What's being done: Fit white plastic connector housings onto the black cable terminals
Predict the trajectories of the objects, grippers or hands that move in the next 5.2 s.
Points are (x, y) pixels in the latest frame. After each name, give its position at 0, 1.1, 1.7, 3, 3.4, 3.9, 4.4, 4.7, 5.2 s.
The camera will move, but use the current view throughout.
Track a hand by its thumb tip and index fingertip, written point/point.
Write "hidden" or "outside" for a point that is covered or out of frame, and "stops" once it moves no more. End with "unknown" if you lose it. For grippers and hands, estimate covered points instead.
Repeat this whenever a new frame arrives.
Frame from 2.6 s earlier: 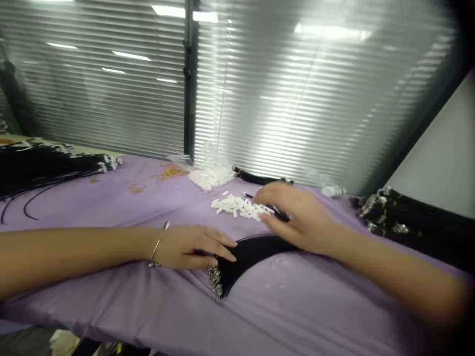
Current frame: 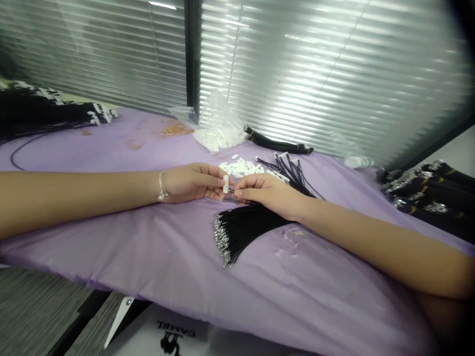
black cable with metal terminal: (239, 194) (237, 192) (236, 193) (232, 195) (230, 189) (233, 194) (235, 193) (235, 194) (239, 195)
black cable with metal terminal: hidden hidden hidden hidden (232, 208) (237, 191) (239, 189) stops
right hand: (236, 195)/(234, 197) (238, 191)/(248, 199) (239, 194)/(248, 199) (235, 198)/(239, 202) (234, 211)/(232, 212) (241, 194)/(240, 198) (246, 191)/(250, 193) stops

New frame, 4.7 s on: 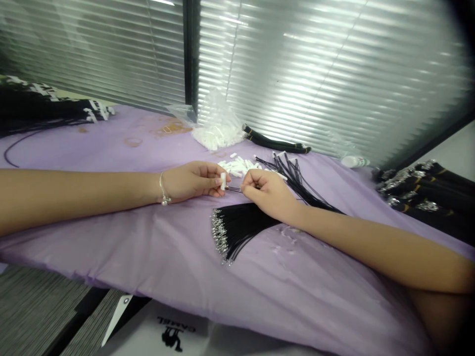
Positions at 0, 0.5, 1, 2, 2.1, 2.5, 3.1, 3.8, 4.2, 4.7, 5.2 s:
black cable with metal terminal: hidden hidden hidden hidden hidden (232, 208) (234, 186) (238, 176) (237, 181) stops
left hand: (227, 183)/(230, 184) (227, 184)/(230, 187) (227, 186)/(230, 188) (229, 184)/(230, 186) (229, 184)/(231, 187) (229, 188)/(230, 187) (227, 187)/(229, 186) (228, 185)/(229, 188) (228, 186)/(231, 189) (229, 187)/(231, 192) (227, 190)/(231, 195)
right hand: (245, 190)/(249, 194) (244, 186)/(247, 191) (239, 192)/(245, 196) (225, 220)/(222, 216) (225, 215)/(219, 204) (235, 212)/(235, 209) (236, 190)/(233, 192) (242, 178)/(242, 182) (240, 182)/(246, 187) (239, 185)/(245, 190) (239, 185)/(245, 192)

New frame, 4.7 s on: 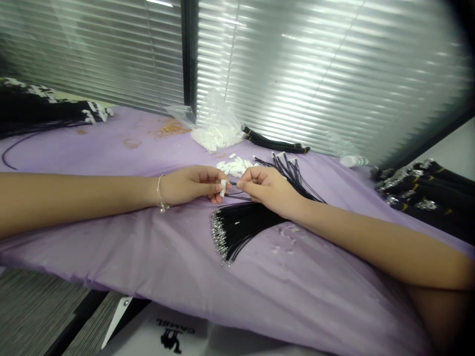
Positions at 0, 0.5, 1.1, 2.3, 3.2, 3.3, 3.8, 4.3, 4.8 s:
right hand: (238, 186)/(244, 190) (238, 185)/(245, 192) (238, 192)/(241, 196) (236, 192)/(237, 200) (241, 193)/(237, 191) (240, 193)/(237, 192) (249, 177)/(251, 182) (241, 190)/(243, 194) (238, 191)/(241, 195)

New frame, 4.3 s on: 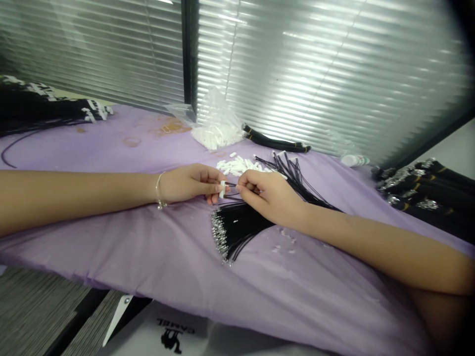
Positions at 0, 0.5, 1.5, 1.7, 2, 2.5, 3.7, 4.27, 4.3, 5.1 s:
white plastic connector housing: (222, 189) (222, 192) (228, 185) (228, 184) (224, 179) (225, 183) (219, 189) stops
black cable with metal terminal: hidden hidden (233, 202) (233, 202) (227, 204) (227, 193) (234, 185) (233, 186) stops
left hand: (227, 190)/(228, 196) (227, 194)/(228, 200) (227, 190)/(229, 184) (227, 188)/(228, 185) (227, 181)/(227, 182) (229, 186)/(228, 187) (226, 190)/(228, 194) stops
right hand: (242, 189)/(243, 193) (239, 190)/(241, 194) (241, 197)/(243, 202) (241, 194)/(240, 183) (234, 202)/(233, 205) (236, 203)/(237, 205) (238, 185)/(245, 194) (239, 187)/(245, 195) (238, 187)/(245, 195) (236, 189)/(242, 198)

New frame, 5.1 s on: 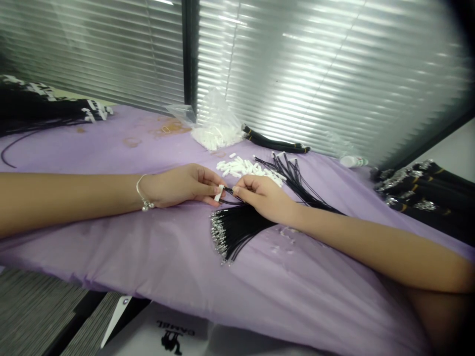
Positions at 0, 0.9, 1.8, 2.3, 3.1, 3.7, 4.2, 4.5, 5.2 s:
left hand: (225, 193)/(229, 196) (225, 193)/(230, 197) (225, 194)/(230, 197) (227, 193)/(230, 196) (226, 187)/(231, 187) stops

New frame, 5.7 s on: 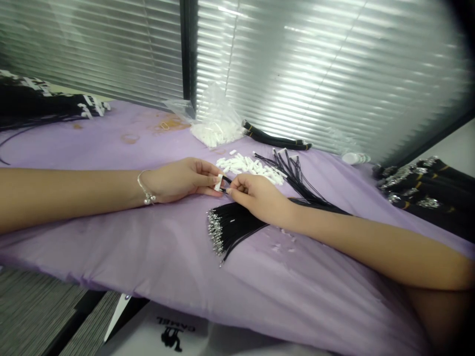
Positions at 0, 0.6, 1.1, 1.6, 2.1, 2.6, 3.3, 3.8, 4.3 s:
white plastic connector housing: (218, 182) (223, 186) (224, 190) (224, 190) (223, 182) hidden hidden (219, 186) (219, 186)
black cable with metal terminal: (226, 191) (229, 195) (228, 198) (229, 198) (236, 193) hidden hidden hidden hidden
bunch of black cables with white connectors: (291, 170) (291, 170) (291, 170) (291, 170) (291, 170) (271, 168) (290, 160) (292, 170) (296, 174)
left hand: (223, 182)/(230, 182) (221, 194)/(232, 181) (223, 197)/(231, 186) (225, 199)/(233, 187) (223, 189)/(234, 175) (221, 230)/(255, 184) (216, 254)/(250, 231) (213, 253)/(257, 223) (213, 253)/(252, 223)
right hand: (230, 191)/(233, 195) (233, 196)/(237, 202) (232, 200)/(234, 206) (233, 201)/(233, 207) (241, 197)/(239, 181) (260, 180)/(270, 179) (272, 162)/(285, 164) (308, 196)/(302, 201) (313, 193)/(312, 197)

